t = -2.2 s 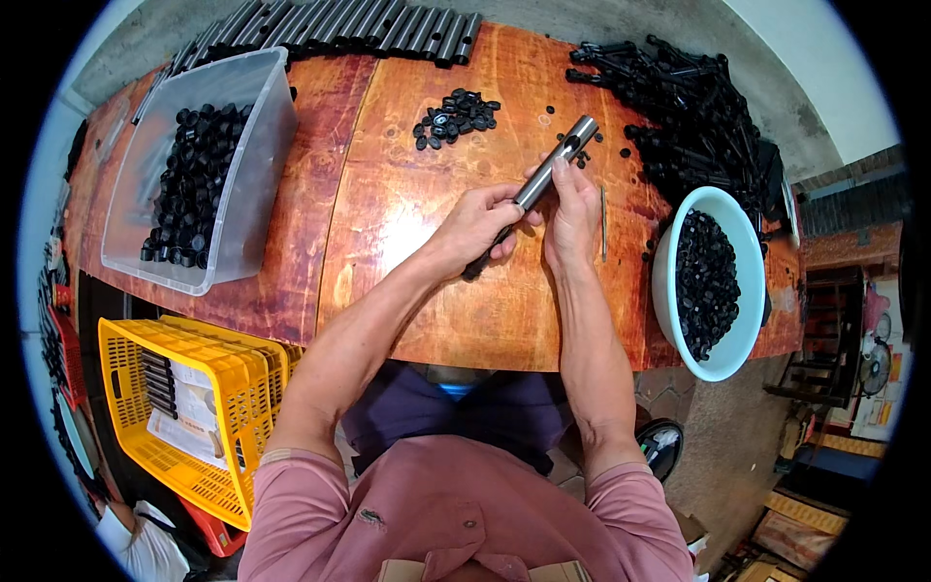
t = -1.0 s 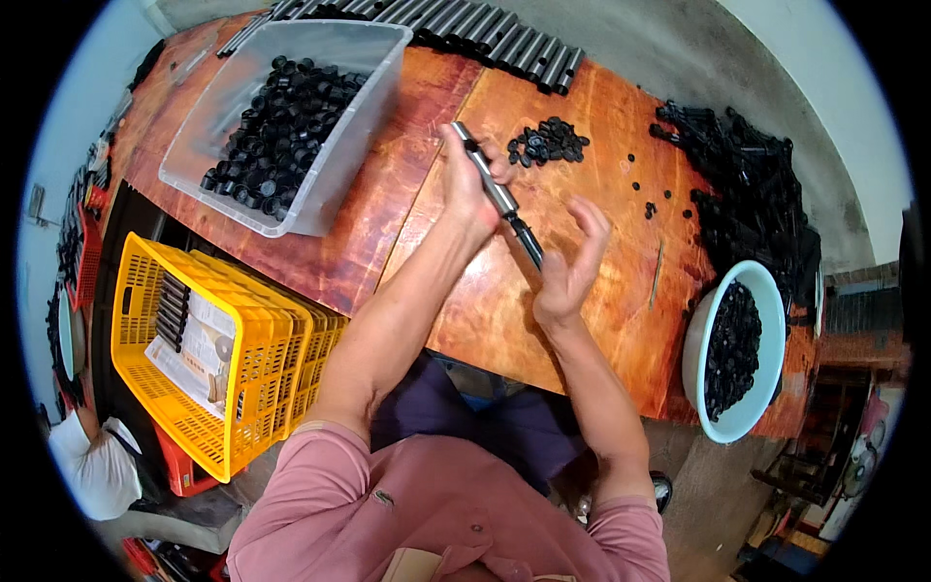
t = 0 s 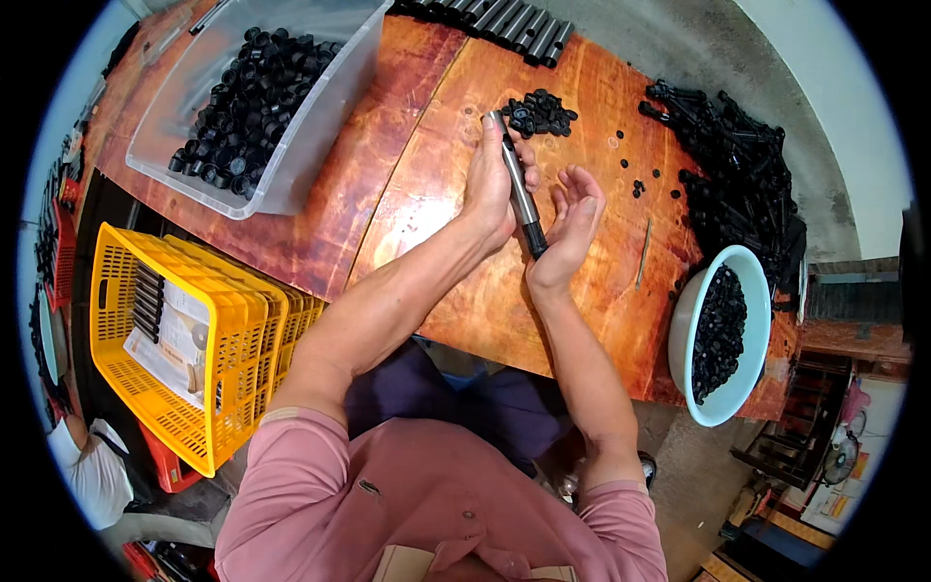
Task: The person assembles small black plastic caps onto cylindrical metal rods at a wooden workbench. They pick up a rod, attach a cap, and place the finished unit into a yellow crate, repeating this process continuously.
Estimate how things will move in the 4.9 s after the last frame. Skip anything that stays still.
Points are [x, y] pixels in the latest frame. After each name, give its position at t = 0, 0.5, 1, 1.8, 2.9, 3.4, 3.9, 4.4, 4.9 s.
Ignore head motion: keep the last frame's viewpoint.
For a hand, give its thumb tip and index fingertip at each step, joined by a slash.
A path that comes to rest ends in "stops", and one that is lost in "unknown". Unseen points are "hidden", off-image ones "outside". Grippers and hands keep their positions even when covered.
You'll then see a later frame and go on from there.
metal tube with side hole: [515, 172] [531, 177] [506, 150] [494, 145] [499, 144] [516, 179] [530, 193] [521, 184] [528, 193]
black plastic insert rod: [524, 199] [535, 195] [516, 167] [506, 164] [509, 165] [520, 196] [531, 200] [523, 192] [530, 200]
left hand: [487, 120]/[515, 139] [525, 134]/[533, 145] [494, 112]/[501, 120] [484, 111]/[487, 118] [492, 109]/[495, 110] [492, 120]/[517, 144] [510, 140]/[535, 155] [501, 131]/[529, 141] [500, 133]/[524, 149]
right hand: [595, 197]/[576, 169] [619, 196]/[579, 176] [568, 188]/[549, 187] [521, 204]/[535, 184] [520, 208]/[535, 192] [589, 187]/[558, 168] [610, 192]/[576, 171] [619, 193]/[579, 171] [607, 193]/[571, 175]

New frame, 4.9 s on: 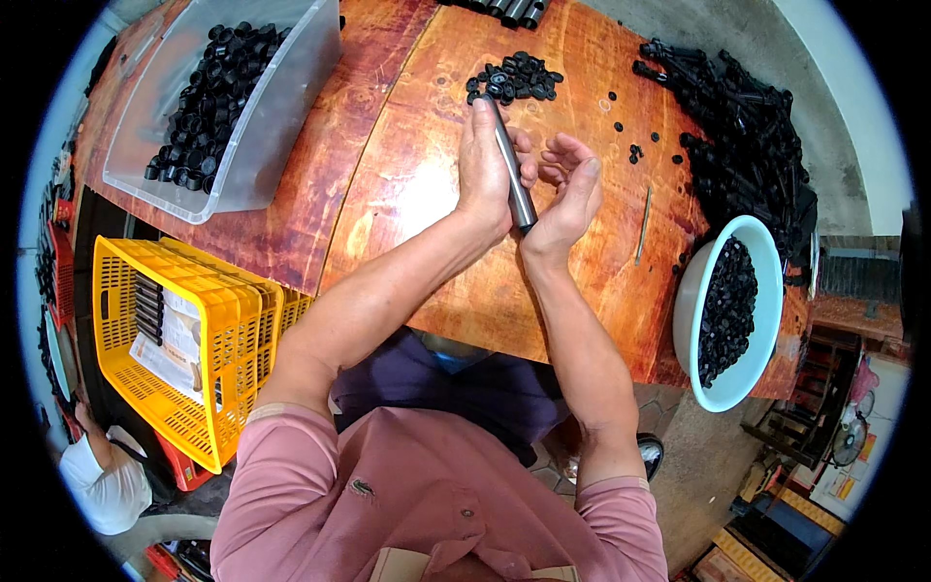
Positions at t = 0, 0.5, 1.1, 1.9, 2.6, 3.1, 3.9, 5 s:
metal tube with side hole: [511, 164] [501, 148] [502, 138] [510, 132] [525, 123] [509, 119] [483, 140] [482, 173]
black plastic insert rod: [512, 172] [500, 156] [500, 147] [512, 139] [526, 128] [509, 125] [486, 146] [486, 179]
round black end cap: hidden hidden hidden hidden hidden hidden [404, 81] [442, 129]
left hand: [474, 102]/[504, 117] [477, 84]/[518, 89] [480, 68]/[525, 91] [478, 76]/[516, 79] outside [254, 89]/[253, 88] [401, 87]/[406, 63] [442, 107]/[504, 116]
right hand: [596, 160]/[557, 142] [540, 153]/[542, 138] outside [502, 158]/[512, 137] [521, 145]/[522, 131] [504, 147]/[510, 132] [494, 170]/[494, 142] [482, 196]/[499, 167]

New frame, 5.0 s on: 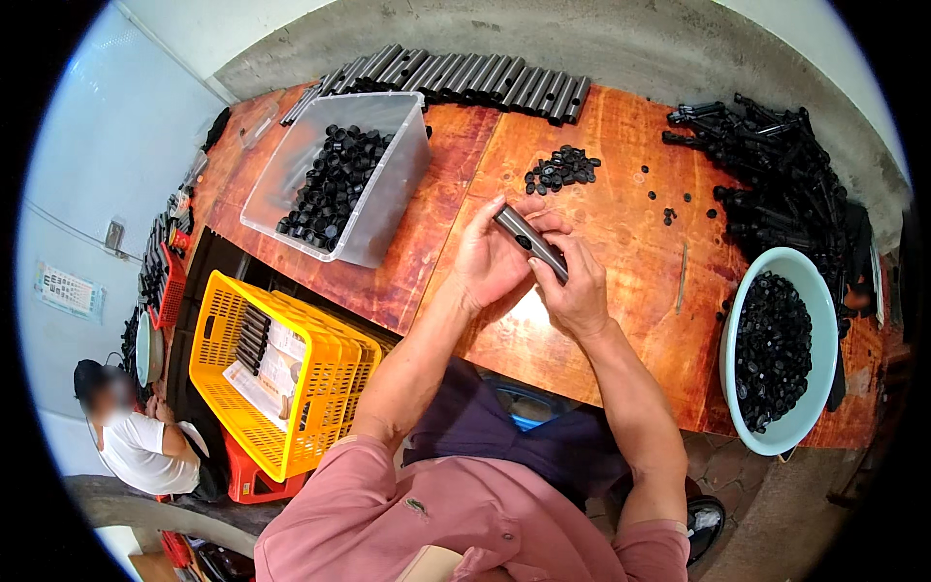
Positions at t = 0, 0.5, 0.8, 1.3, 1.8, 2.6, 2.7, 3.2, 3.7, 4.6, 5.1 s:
metal tube with side hole: [534, 243] [542, 244] [553, 218] [547, 221] [538, 213] [532, 203] [531, 204] [541, 210] [565, 237] [561, 243] [563, 249]
black plastic insert rod: [537, 247] [545, 249] [555, 224] [548, 226] [539, 218] [534, 208] [533, 209] [541, 216] [563, 242] [559, 248] [560, 254]
round black end cap: [500, 211] [515, 207] [537, 179] [538, 171] hidden hidden hidden hidden hidden hidden hidden
small black oval button: hidden hidden hidden hidden hidden [605, 208] [605, 205] [585, 206] [574, 218] [575, 225] hidden
left hand: [499, 195]/[544, 198] [515, 190]/[543, 198] [517, 174]/[555, 182] [522, 173]/[555, 178] [517, 171]/[540, 171] [507, 169]/[523, 173] [508, 168]/[525, 173] [523, 169]/[547, 172] [564, 202]/[578, 191] [572, 210]/[587, 209] [576, 220]/[591, 214]
right hand: [538, 263]/[548, 238] [541, 260]/[553, 250] [553, 235]/[556, 232] [543, 252]/[551, 232] [601, 221]/[604, 214] [602, 212]/[606, 205] [603, 211]/[607, 200] [588, 214]/[592, 198] [578, 231]/[583, 210] [572, 233]/[581, 218] [594, 213]/[598, 204]

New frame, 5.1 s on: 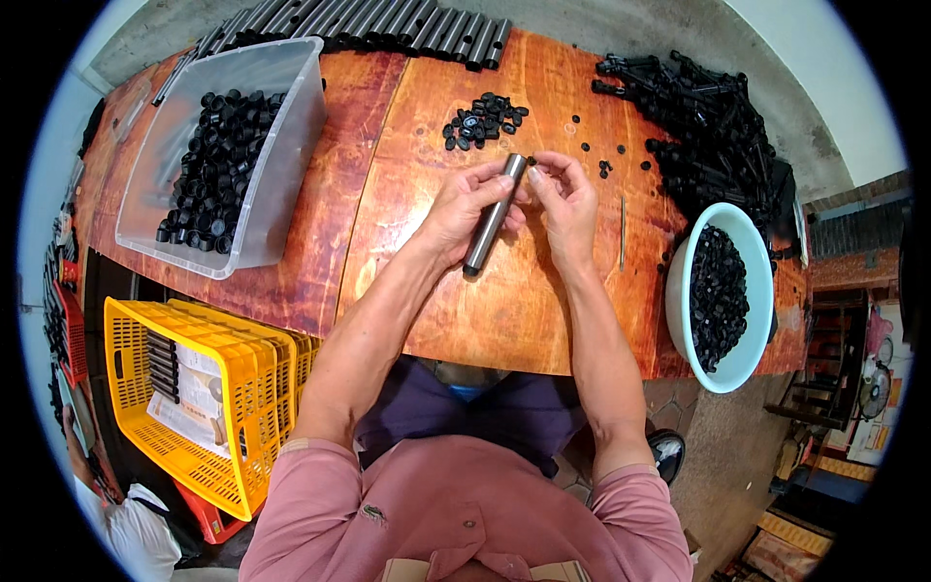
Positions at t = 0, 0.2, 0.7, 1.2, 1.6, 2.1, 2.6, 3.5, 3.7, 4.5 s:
metal tube with side hole: [495, 212] [501, 219] [502, 226] [502, 226] [500, 232] [496, 236] [491, 206] [478, 212] [474, 215] [474, 225]
black plastic insert rod: [492, 218] [498, 224] [498, 232] [499, 232] [497, 237] [493, 241] hidden hidden hidden hidden
left hand: [510, 180]/[523, 170] [522, 190]/[534, 174] [526, 202]/[531, 174] [522, 200]/[531, 202] [518, 193]/[525, 216] [520, 199]/[523, 215] [517, 216]/[510, 194] [493, 224]/[495, 192] [479, 232]/[482, 200] [483, 235]/[480, 209]
right hand: [531, 171]/[533, 160] [534, 171]/[534, 163] [533, 175]/[531, 168] [534, 176]/[536, 167] [527, 178]/[528, 173] [531, 176]/[529, 167] [524, 187]/[519, 176] [512, 206]/[509, 192] [513, 209]/[509, 195] [511, 199]/[509, 191]

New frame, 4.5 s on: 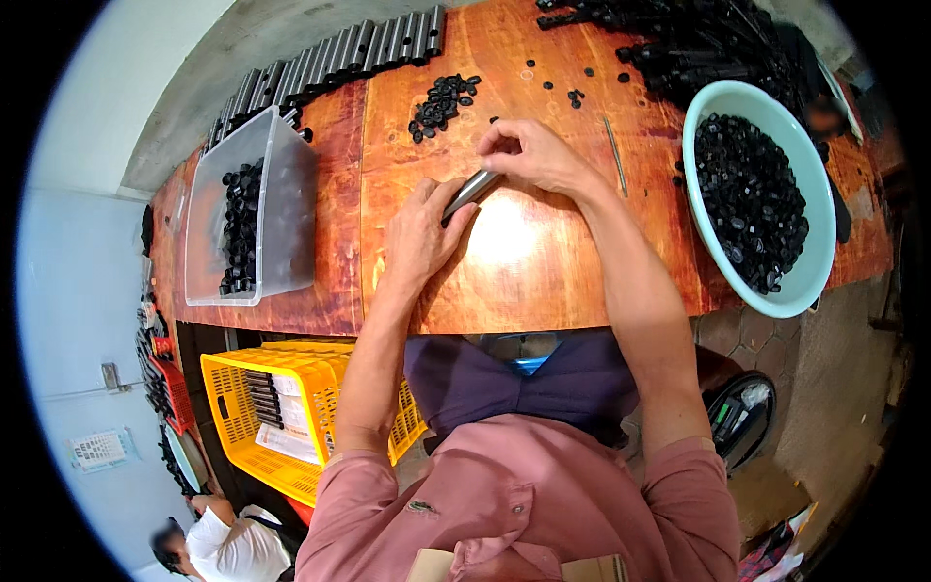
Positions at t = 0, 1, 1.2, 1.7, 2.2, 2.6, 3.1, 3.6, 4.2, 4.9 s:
metal tube with side hole: [463, 199] [464, 207] [469, 211] [396, 235] [284, 436] [333, 460] [365, 461] [363, 462] [362, 460] [338, 465]
black plastic insert rod: hidden hidden hidden hidden [299, 430] [342, 458] hidden hidden hidden hidden
left hand: [472, 206]/[463, 183] [480, 211]/[468, 169] [483, 213]/[474, 170] [410, 239]/[411, 224] [290, 425]/[293, 419] [329, 453]/[315, 447] [351, 457]/[349, 454] [349, 461]/[347, 458] [346, 462]/[345, 457] [289, 431]/[282, 429]
right hand: [490, 163]/[487, 157] [459, 131]/[470, 136] [465, 134]/[474, 136] [477, 115]/[488, 124] [505, 93]/[520, 107] [520, 85]/[531, 98] [522, 87]/[535, 89] [520, 86]/[537, 87] [521, 90]/[539, 90] [508, 109]/[525, 110]

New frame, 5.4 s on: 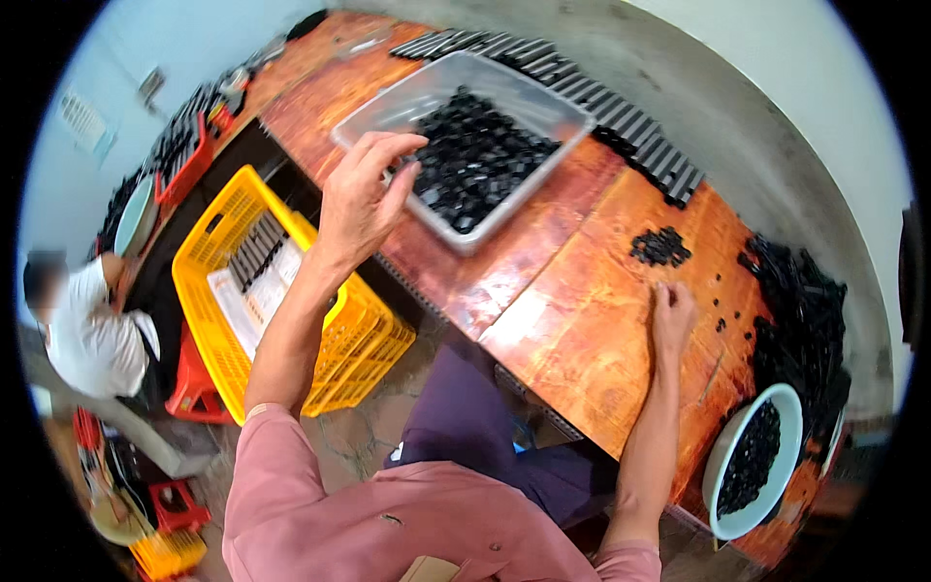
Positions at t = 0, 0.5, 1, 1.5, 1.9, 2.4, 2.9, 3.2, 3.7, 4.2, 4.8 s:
metal tube with side hole: [688, 188] [688, 188] [682, 188] [708, 209] [630, 227] [631, 246] [647, 264] [629, 246] [630, 247] [629, 247] [645, 299]
black plastic insert rod: hidden hidden hidden hidden hidden hidden hidden [763, 267] [752, 265] [737, 264] [679, 311]
left hand: [410, 169]/[420, 146] [678, 218]/[680, 201] [675, 198]/[674, 181] [695, 218]/[690, 178] [619, 197]/[621, 184] [631, 210]/[643, 222] [651, 239]/[660, 229] [635, 222]/[644, 224] [629, 220]/[641, 230] [638, 224]/[649, 224] [664, 313]/[665, 299]
right hand: [662, 284]/[665, 295] [674, 275]/[661, 289] [674, 272]/[660, 286] [685, 277]/[669, 291] [690, 280]/[674, 292] [669, 283]/[663, 288] [630, 286]/[641, 274] [653, 279]/[654, 278] [738, 274]/[751, 253] [736, 262]/[741, 252] [696, 295]/[690, 288]

